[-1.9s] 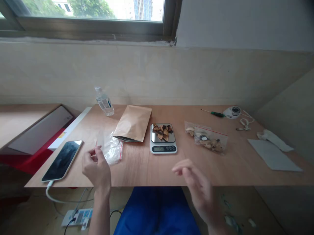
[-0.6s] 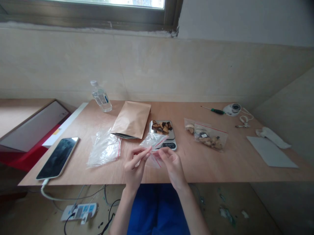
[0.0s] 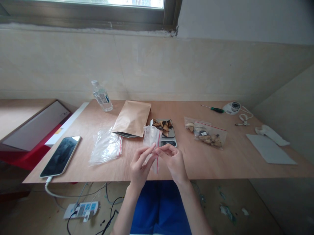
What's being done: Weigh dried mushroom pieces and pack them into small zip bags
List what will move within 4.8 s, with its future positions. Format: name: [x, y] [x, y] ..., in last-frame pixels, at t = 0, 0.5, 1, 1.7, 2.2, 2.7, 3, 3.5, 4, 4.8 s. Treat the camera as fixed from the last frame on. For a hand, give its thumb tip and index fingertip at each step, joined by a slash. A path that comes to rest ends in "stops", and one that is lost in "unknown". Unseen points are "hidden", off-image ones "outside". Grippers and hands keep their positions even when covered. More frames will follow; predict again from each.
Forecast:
small clear zip bag with red seal: [153, 142] [150, 149] [145, 138] [155, 145] [154, 145] stops
dried mushroom pieces: [169, 123] [169, 123] [169, 123] [169, 126] [171, 122] [151, 134] hidden hidden hidden hidden
dried mushroom pieces: [165, 132] [165, 132] [165, 132] [165, 132] [165, 132] [162, 129] [161, 128] [166, 131] [154, 132] hidden
left hand: [154, 156]/[155, 145] [140, 148]/[140, 151] [138, 133]/[138, 138] [147, 136]/[148, 139] [146, 139]/[148, 142] [142, 139]/[145, 139] [141, 139]/[145, 141] [141, 139]/[144, 142] stops
right hand: [156, 150]/[158, 151] [163, 146]/[163, 148] [168, 132]/[168, 124] [163, 127]/[164, 122] [169, 121]/[166, 116] [150, 133]/[149, 121] [159, 128]/[161, 123] [164, 130]/[162, 127] [154, 128]/[152, 124] [155, 126]/[155, 120]

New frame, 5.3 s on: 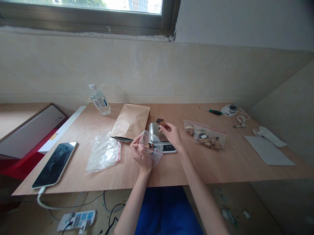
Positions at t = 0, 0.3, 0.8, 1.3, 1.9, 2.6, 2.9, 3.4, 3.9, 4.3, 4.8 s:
small clear zip bag with red seal: [153, 149] [152, 149] [149, 147] [152, 144] [163, 158] [160, 157] [162, 152] [163, 151] [162, 153] stops
dried mushroom pieces: [161, 123] [153, 131] [146, 139] [149, 139] hidden hidden hidden hidden hidden hidden hidden
left hand: [139, 144]/[143, 147] [137, 144]/[141, 146] [134, 145]/[138, 145] [138, 148]/[142, 150] [149, 145]/[150, 144] [143, 148]/[144, 147] [152, 149]/[152, 143] [149, 149]/[151, 148] [146, 146]/[148, 146] stops
right hand: [159, 126]/[159, 126] [150, 133]/[149, 133] [151, 139]/[147, 131] [157, 148]/[161, 132] [172, 146]/[165, 141] [172, 151]/[173, 144] [174, 148]/[171, 143] [180, 147]/[175, 145] [178, 143]/[176, 146] [175, 145]/[173, 145] [179, 144]/[176, 144]

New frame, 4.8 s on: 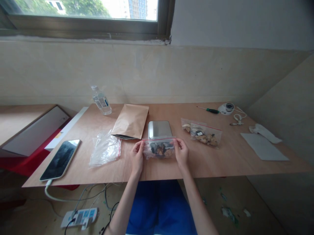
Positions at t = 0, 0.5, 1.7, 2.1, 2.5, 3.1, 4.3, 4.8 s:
left hand: [143, 143]/[145, 142] [144, 143]/[145, 144] [149, 145]/[149, 144] [150, 146]/[151, 143] [150, 146]/[151, 145] [153, 147]/[154, 146] [156, 148]/[156, 148] [156, 150]/[157, 149]
right hand: [175, 140]/[173, 141] [176, 141]/[174, 142] [173, 142]/[173, 142] [171, 143]/[170, 143] [170, 143]/[169, 143] [168, 145]/[167, 145] [163, 145]/[163, 149] [168, 147]/[167, 151]

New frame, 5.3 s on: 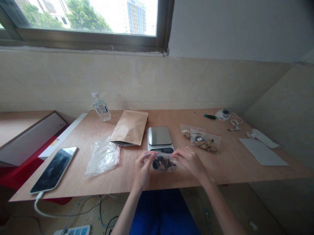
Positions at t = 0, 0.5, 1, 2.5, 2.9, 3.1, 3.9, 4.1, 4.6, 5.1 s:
small clear zip bag with red seal: [163, 163] [203, 143] [198, 138] [200, 135] stops
brown kraft paper pouch: [130, 128] [130, 128] [130, 128] [138, 133] [138, 131] [138, 129] stops
dried mushroom pieces: hidden hidden hidden hidden [138, 148] [156, 134] [157, 130] stops
left hand: [154, 154]/[157, 155] [125, 147]/[126, 141] [119, 140]/[125, 134] [135, 138]/[138, 133] [133, 135]/[136, 131] [130, 131]/[132, 127] [126, 130]/[128, 126] stops
right hand: [176, 154]/[174, 158] [212, 139]/[210, 135] [197, 140]/[201, 132] [139, 141]/[134, 136] [145, 157]/[138, 147] [161, 151]/[159, 140] [159, 137]/[156, 134] [161, 135]/[157, 133] [167, 137]/[163, 137] [160, 140]/[157, 139]

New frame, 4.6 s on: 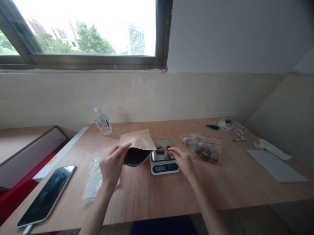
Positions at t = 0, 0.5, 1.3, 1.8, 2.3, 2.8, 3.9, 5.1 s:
dried mushroom piece: hidden hidden hidden hidden hidden [144, 171] [161, 152] [161, 152]
left hand: [127, 148]/[130, 144] [128, 149]/[130, 144] [131, 154]/[134, 149] [134, 155]/[136, 150] [136, 156]/[138, 150] [135, 156]/[138, 150] [133, 157]/[135, 151] [130, 156]/[132, 150]
right hand: [171, 151]/[167, 151] [164, 155]/[160, 154] [132, 153]/[123, 149] [145, 164]/[136, 156] [147, 166]/[141, 163] [147, 174]/[145, 176] [137, 169]/[132, 162] [173, 151]/[174, 151]

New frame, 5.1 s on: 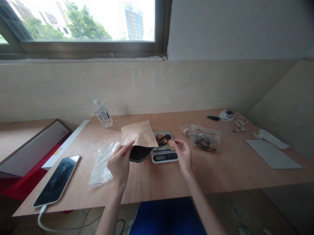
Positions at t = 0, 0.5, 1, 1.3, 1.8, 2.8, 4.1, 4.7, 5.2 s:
brown kraft paper pouch: [139, 138] [139, 138] [139, 138] [138, 138] [140, 138] [138, 140] [132, 139] stops
dried mushroom piece: [171, 144] [170, 143] [170, 143] [170, 143] [170, 143] [170, 143] [170, 143] [174, 142] [176, 139]
left hand: [131, 146]/[133, 141] [131, 147]/[133, 142] [131, 147]/[133, 141] [130, 145]/[131, 141] [134, 147]/[135, 143] [130, 151]/[132, 145] [120, 152]/[123, 148] [118, 166]/[114, 159] [118, 165]/[114, 162]
right hand: [173, 142]/[174, 141] [175, 140]/[173, 138] [175, 143]/[174, 137] [168, 150]/[162, 147] [147, 170]/[137, 167] [142, 161]/[134, 158] [178, 143]/[176, 145] [176, 142]/[178, 141] [178, 136]/[178, 130]

